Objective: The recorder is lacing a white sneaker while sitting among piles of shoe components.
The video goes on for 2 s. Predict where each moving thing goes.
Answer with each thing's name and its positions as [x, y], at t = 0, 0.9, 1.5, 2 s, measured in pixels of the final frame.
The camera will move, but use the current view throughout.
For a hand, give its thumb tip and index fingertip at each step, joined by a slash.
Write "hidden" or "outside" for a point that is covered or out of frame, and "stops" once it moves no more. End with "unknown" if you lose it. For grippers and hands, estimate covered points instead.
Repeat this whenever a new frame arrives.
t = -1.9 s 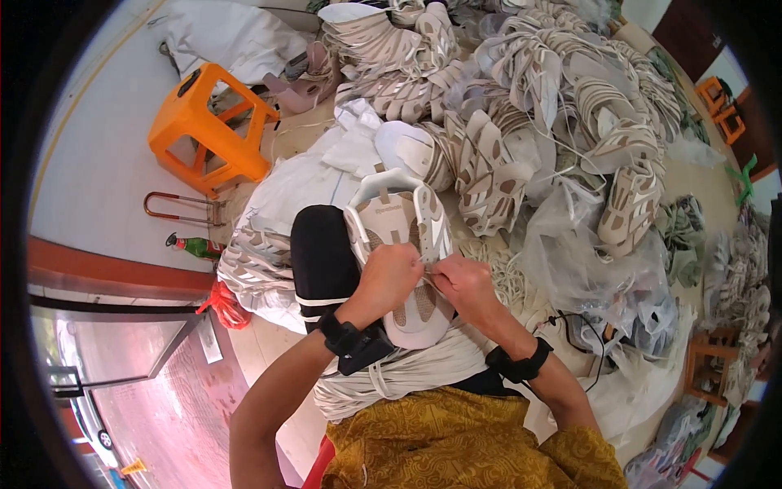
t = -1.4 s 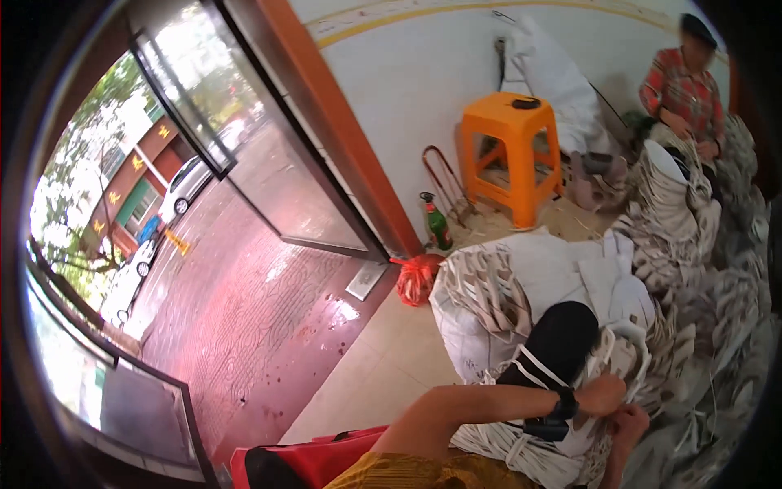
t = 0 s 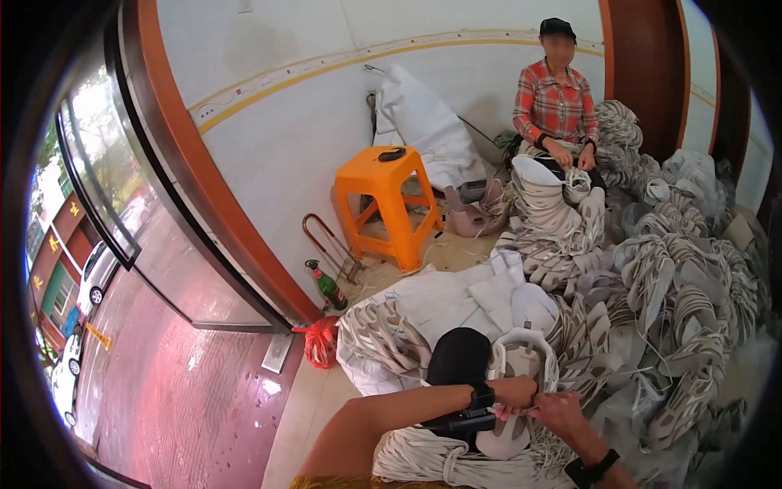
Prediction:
flat white shoelace: [525, 412] [528, 378] stops
left hand: [524, 402]/[515, 409] [526, 375]/[532, 380] [524, 372]/[533, 379] [526, 381]/[530, 389]
right hand: [527, 415]/[543, 407] [534, 377]/[535, 382] [533, 378]/[535, 371] [532, 378]/[530, 375]

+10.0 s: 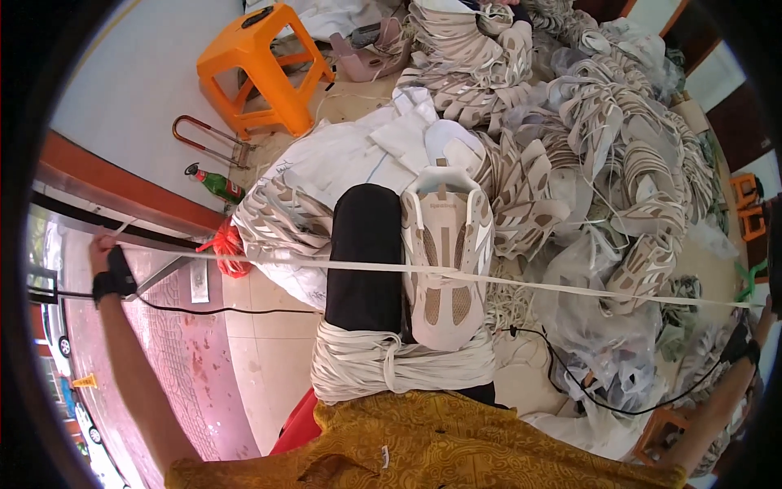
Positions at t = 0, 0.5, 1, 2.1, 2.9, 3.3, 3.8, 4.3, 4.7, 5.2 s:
flat white shoelace: [442, 274] [451, 266] [458, 263] [442, 272] [429, 281] [432, 281] [434, 276] [431, 279] [433, 281] [438, 281]
left hand: [133, 219]/[135, 220] [70, 262]/[75, 250] [111, 234]/[115, 222] [416, 271]/[415, 270] [427, 271]/[415, 277] [442, 271]/[438, 268] [451, 256]/[449, 257] [451, 260]/[449, 261] [452, 261]/[454, 259] [454, 263]/[453, 265]

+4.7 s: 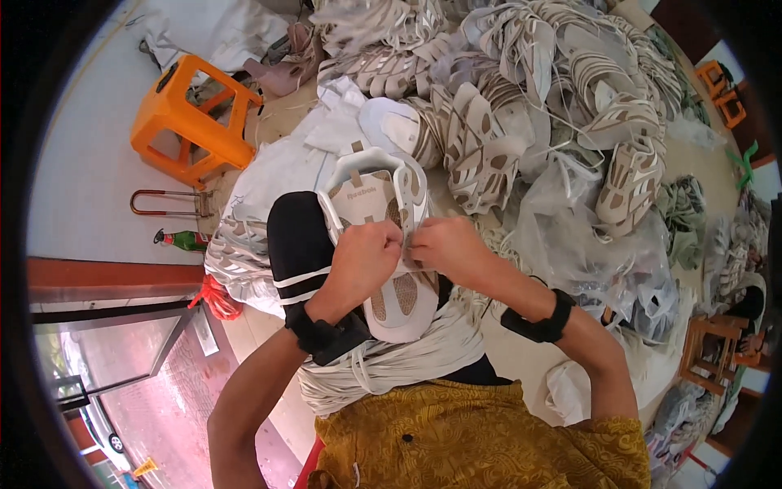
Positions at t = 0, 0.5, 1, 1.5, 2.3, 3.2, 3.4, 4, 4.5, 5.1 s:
flat white shoelace: [404, 264] [410, 261] [385, 255] [419, 248] [415, 247] [413, 242] [404, 242] [401, 241] [400, 248] [408, 243]
left hand: [392, 244]/[397, 240] [399, 243]/[400, 246] [287, 219]/[285, 214] [187, 243]/[188, 241] [371, 278]/[370, 262] [340, 268]/[341, 248] [348, 253]/[341, 236] [325, 247]/[318, 246] [248, 253]/[246, 256] [242, 240]/[252, 228]
right hand: [416, 259]/[420, 251] [419, 249]/[412, 225] [402, 257]/[394, 235] [547, 92]/[541, 92] [432, 253]/[424, 244] [490, 168]/[486, 164] [440, 212]/[416, 201] [414, 250]/[415, 240] [422, 231]/[418, 225] [458, 212]/[456, 210]

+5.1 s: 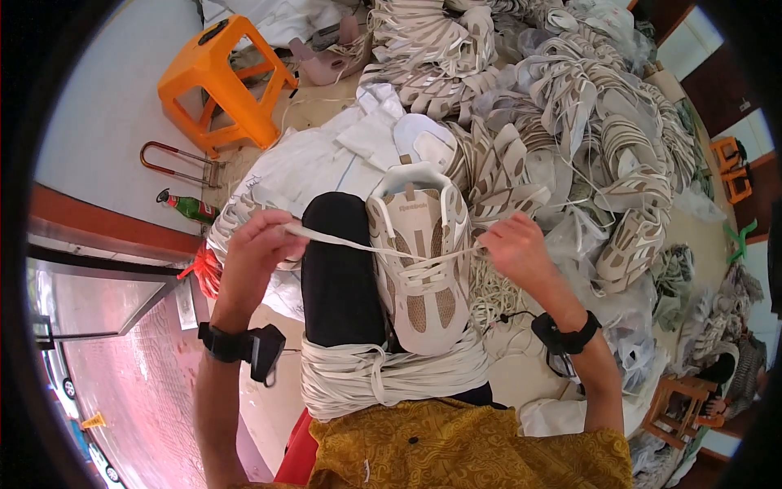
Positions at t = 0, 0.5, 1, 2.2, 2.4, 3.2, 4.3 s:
left hand: [279, 229]/[291, 219] [203, 212]/[211, 201] [109, 259]/[108, 247] unknown
right hand: [490, 249]/[490, 246] [531, 215]/[538, 216] [640, 191]/[633, 163] [622, 168]/[613, 159] [726, 214]/[723, 198] [476, 226]/[460, 210] [406, 267]/[412, 276]

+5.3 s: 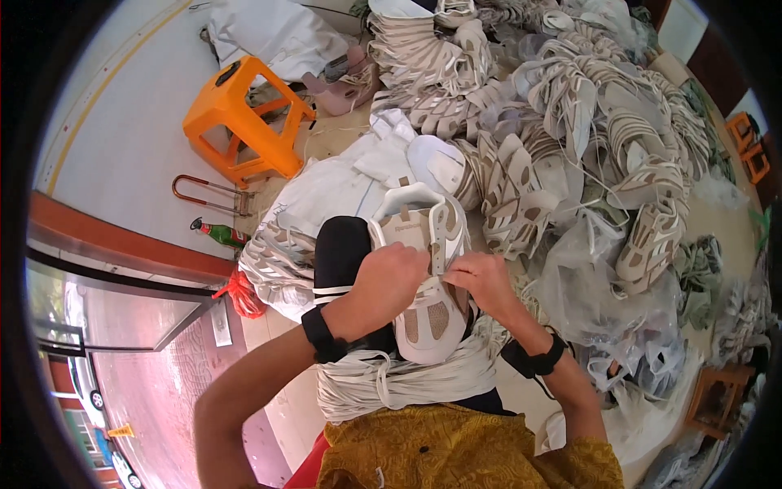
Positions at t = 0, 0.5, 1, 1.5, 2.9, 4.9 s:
left hand: [420, 276]/[417, 270] [427, 264]/[428, 263] [428, 268]/[431, 268] [422, 270]/[419, 270] [293, 254]/[299, 245] [309, 255]/[312, 249]
right hand: [448, 277]/[451, 272] [445, 272]/[449, 270] [449, 279]/[451, 273] [445, 280]/[433, 245] [540, 204]/[540, 202] [475, 273]/[467, 248]

